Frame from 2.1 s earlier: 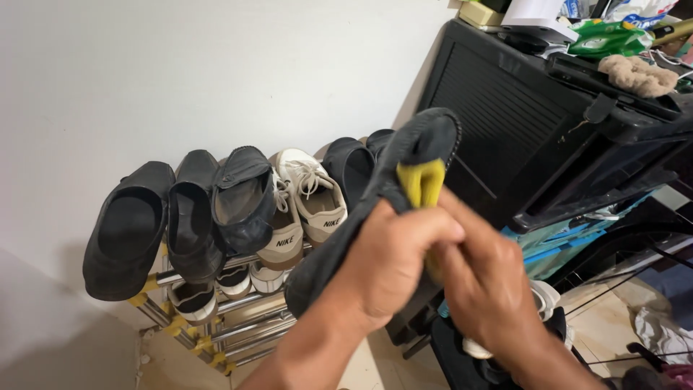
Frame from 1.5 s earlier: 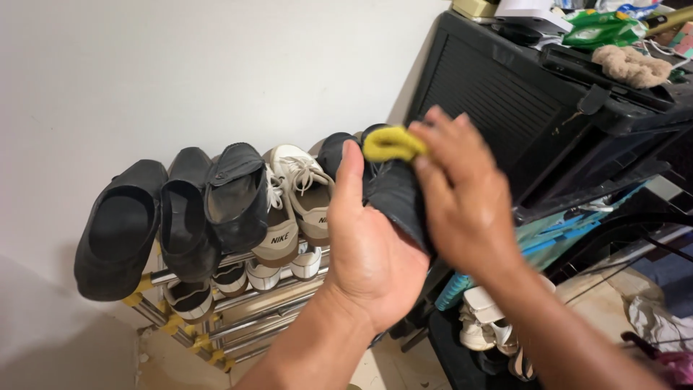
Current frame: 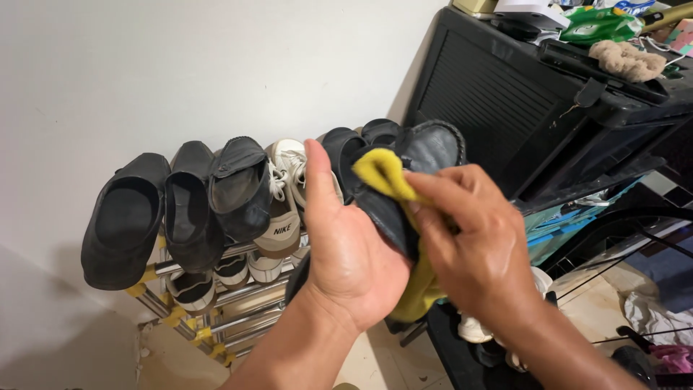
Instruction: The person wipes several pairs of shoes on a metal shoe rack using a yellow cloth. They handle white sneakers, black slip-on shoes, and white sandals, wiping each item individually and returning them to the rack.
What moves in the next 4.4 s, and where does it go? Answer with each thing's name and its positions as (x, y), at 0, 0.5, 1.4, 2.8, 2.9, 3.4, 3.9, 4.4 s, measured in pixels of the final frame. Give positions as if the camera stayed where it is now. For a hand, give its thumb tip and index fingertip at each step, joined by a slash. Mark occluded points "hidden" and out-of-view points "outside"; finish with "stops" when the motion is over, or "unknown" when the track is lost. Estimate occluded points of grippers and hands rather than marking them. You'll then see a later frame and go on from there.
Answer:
yellow and grey cloth: (409, 222) (439, 222) (393, 275) (452, 194) (460, 188) (495, 149) (398, 180) (419, 223)
black leather loafer: (406, 195) (401, 206) (392, 184) (394, 211) (395, 205) (394, 186) (375, 140) (391, 125)
left hand: (303, 146)/(427, 146) (327, 148)/(444, 146) (290, 139)/(396, 158) (308, 154)/(426, 159) (305, 150)/(421, 150) (325, 144)/(403, 129) (313, 122)/(376, 106) (313, 87)/(383, 68)
right hand: (417, 206)/(414, 176) (435, 157)/(430, 133) (399, 248)/(385, 212) (461, 137)/(460, 119) (475, 136)/(467, 125) (532, 127)/(513, 103) (419, 228)/(414, 177) (431, 227)/(396, 212)

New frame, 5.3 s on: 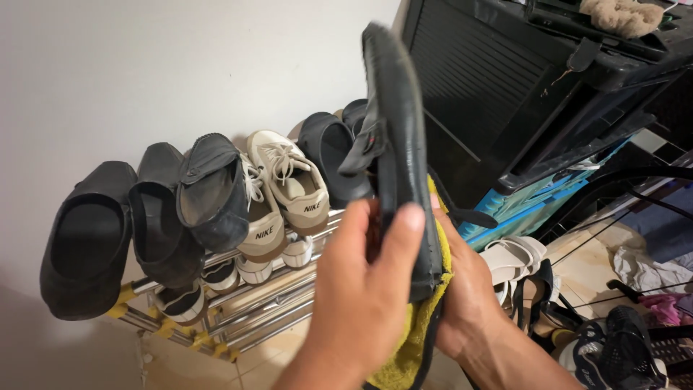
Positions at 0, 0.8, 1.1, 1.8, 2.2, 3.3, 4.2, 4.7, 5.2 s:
yellow and grey cloth: (422, 320) (394, 362) (397, 319) (326, 247) (310, 221) (312, 212) (275, 180) (158, 266) (161, 269)
black leather loafer: (398, 163) (387, 204) (357, 201) (292, 149) (278, 150) (268, 143) stops
black leather loafer: (212, 193) (212, 193) (212, 193) (212, 193) (214, 170) (215, 155) (216, 166) stops
black rubber slip-on shoe: (88, 241) (88, 241) (88, 241) (88, 241) (88, 241) (88, 241) (88, 241) (102, 228) (105, 229)
left hand: (410, 213)/(413, 224) (407, 209)/(406, 206) (365, 205)/(345, 203) (269, 166)/(234, 147) (258, 204)/(241, 192) (248, 178)/(235, 170) (180, 242)/(85, 208) (140, 282)/(42, 252) (145, 271)/(70, 251)
right hand: (438, 202)/(397, 216) (427, 257)/(401, 269) (419, 237)/(393, 251) (326, 165)/(318, 176) (300, 150)/(296, 163) (289, 142)/(288, 155) (275, 202)/(282, 183) (189, 284)/(157, 229) (204, 272)/(178, 252)

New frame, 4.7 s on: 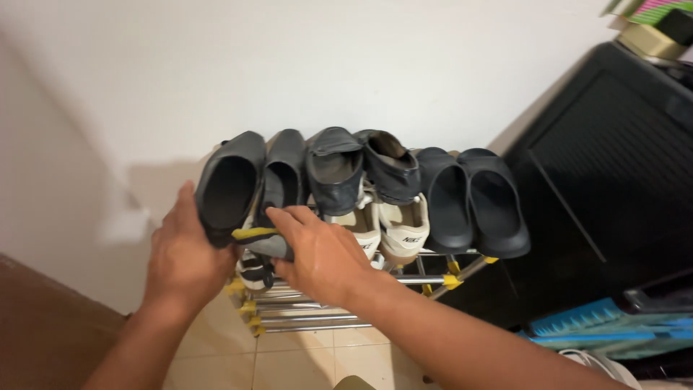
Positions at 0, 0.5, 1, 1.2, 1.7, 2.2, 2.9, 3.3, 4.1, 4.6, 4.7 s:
yellow and grey cloth: (263, 241) (258, 241) (260, 242) (263, 249) (471, 303) outside (562, 386) (543, 377) outside outside outside
white strappy sandal: (596, 370) (596, 370) (596, 370) (596, 370) (596, 370) (596, 370) (542, 356) (521, 352) outside outside outside
left hand: (236, 244)/(182, 188) (244, 236)/(199, 195) (248, 245)/(190, 193) (250, 251)/(176, 202) (297, 293)/(257, 252) (359, 350)/(337, 314) (374, 370)/(352, 339) (357, 371)/(335, 346) (478, 358)/(441, 331) (628, 339)/outside (635, 333)/outside
right hand: (280, 268)/(274, 208) (290, 259)/(276, 232) (292, 264)/(272, 227) (296, 271)/(272, 228) (482, 296)/(495, 265) outside/(632, 380) (573, 369)/(577, 352) (553, 365)/(562, 345) outside outside/(676, 354) outside/(679, 338)

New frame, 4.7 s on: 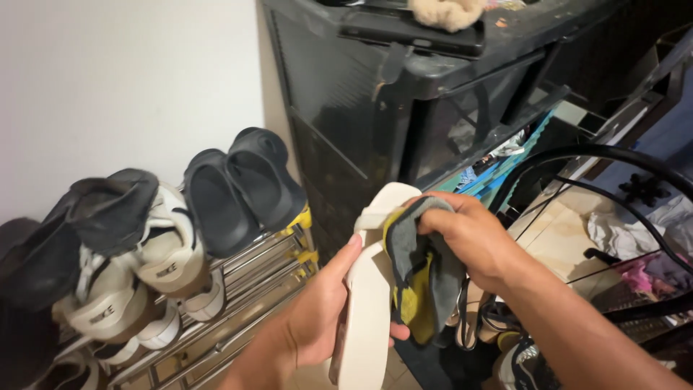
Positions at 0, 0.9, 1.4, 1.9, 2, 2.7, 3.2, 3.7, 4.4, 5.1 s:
yellow and grey cloth: (420, 265) (226, 181) (245, 171) (329, 173) (294, 183) (327, 305) (323, 328) (292, 383) outside (343, 299)
white strappy sandal: (370, 282) (278, 300) (244, 294) (249, 288) (249, 290) (278, 298) (293, 305) (274, 278) (332, 233) (265, 228)
left hand: (355, 236)/(405, 269) (226, 228)/(291, 227) (197, 253)/(273, 261) (187, 266)/(277, 259) (195, 265)/(284, 255) (195, 263)/(289, 276) (259, 282)/(285, 280) (208, 243)/(263, 236) (347, 287)/(342, 263) (253, 245)/(322, 264)
right hand: (421, 223)/(402, 211) (208, 197)/(251, 133) (265, 159)/(267, 167) (358, 136)/(336, 145) (307, 172)/(294, 184) (333, 242)/(284, 260) (343, 257)/(300, 253) (304, 303)/(260, 291) (381, 266)/(354, 279) (378, 232)/(340, 237)

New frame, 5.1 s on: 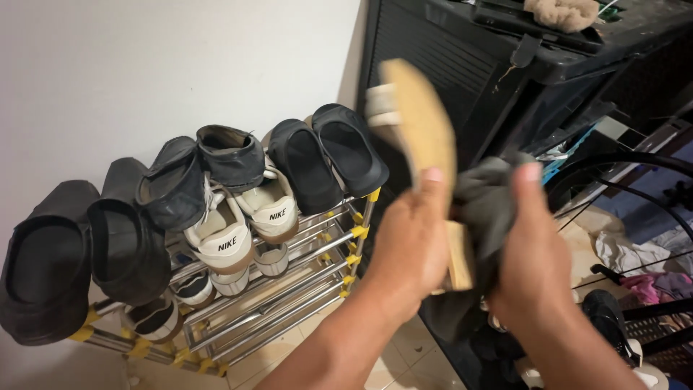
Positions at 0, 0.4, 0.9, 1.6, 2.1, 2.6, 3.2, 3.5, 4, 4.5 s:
yellow and grey cloth: (482, 227) (475, 181) (459, 135) (486, 129) (461, 142) (481, 143) (502, 152) (484, 120) (484, 151) (528, 158)
white strappy sandal: (428, 163) (424, 155) (430, 169) (461, 200) (443, 187) (459, 195) (485, 202) (470, 198) (496, 223) (507, 223)
left hand: (432, 170)/(454, 204) (417, 166)/(445, 193) (405, 163)/(453, 193) (450, 178)/(476, 252) (434, 162)/(465, 212) (459, 178)/(484, 250) (521, 195)/(509, 244) (539, 202)/(519, 236) (582, 251)/(533, 278) (582, 289)/(516, 300)
right hand: (536, 169)/(476, 181) (447, 185)/(449, 184) (469, 161)/(460, 133) (494, 126)/(494, 105) (467, 175)/(473, 136) (491, 152)/(489, 122) (503, 118)/(490, 104) (489, 155)/(473, 131) (474, 123)/(479, 99) (528, 88)/(506, 119)

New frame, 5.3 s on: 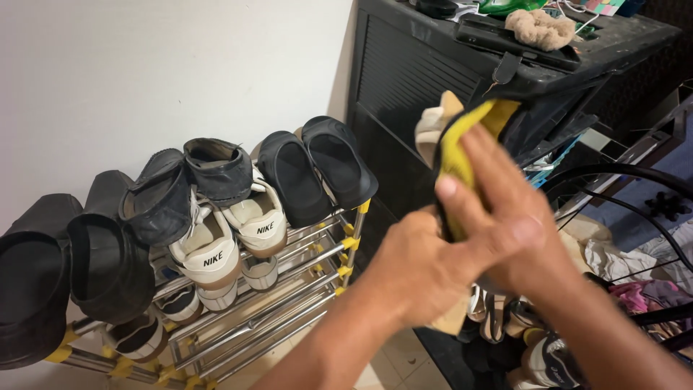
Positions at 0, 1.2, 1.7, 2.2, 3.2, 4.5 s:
yellow and grey cloth: (466, 152) (482, 152) (481, 280) (420, 187) (482, 239) (425, 250)
white strappy sandal: (446, 206) (455, 217) (418, 187) (395, 161) (402, 184) (372, 163)
left hand: (514, 231)/(464, 266) (494, 222)/(492, 257) (407, 162)/(443, 213) (368, 162)/(426, 184) (375, 166)/(426, 193) (382, 167)/(397, 174)
right hand: (449, 182)/(473, 132) (489, 138)/(477, 139) (494, 230)/(473, 212) (419, 235)/(420, 198) (515, 180)/(476, 204) (432, 295)/(418, 248)

